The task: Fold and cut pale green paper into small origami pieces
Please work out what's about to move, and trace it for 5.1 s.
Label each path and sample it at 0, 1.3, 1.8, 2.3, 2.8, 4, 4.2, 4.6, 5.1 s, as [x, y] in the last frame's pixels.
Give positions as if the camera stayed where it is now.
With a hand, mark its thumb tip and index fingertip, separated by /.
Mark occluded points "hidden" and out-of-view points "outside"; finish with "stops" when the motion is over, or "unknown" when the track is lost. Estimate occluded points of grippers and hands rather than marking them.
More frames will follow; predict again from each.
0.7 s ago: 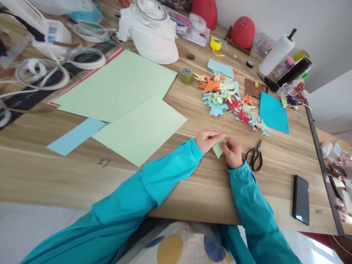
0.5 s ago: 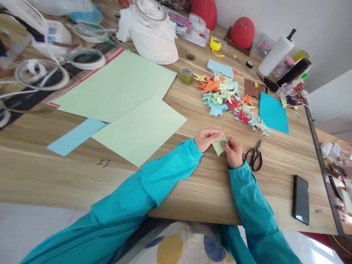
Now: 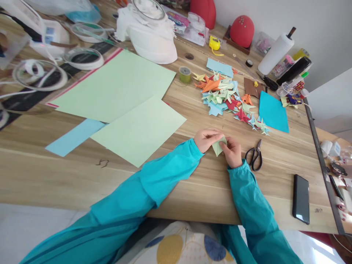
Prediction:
small folded pale green paper: [219, 146] [225, 141] [226, 142] [226, 141] [225, 141] [225, 144] [225, 144] [222, 147] [223, 142]
left hand: [223, 136]/[226, 137] [224, 133]/[225, 137] [227, 136]/[224, 138] [226, 139]/[224, 137] [224, 139]/[223, 138] [225, 141]/[223, 139] [226, 142]/[224, 140] [227, 143]/[227, 139] [223, 143]/[227, 140]

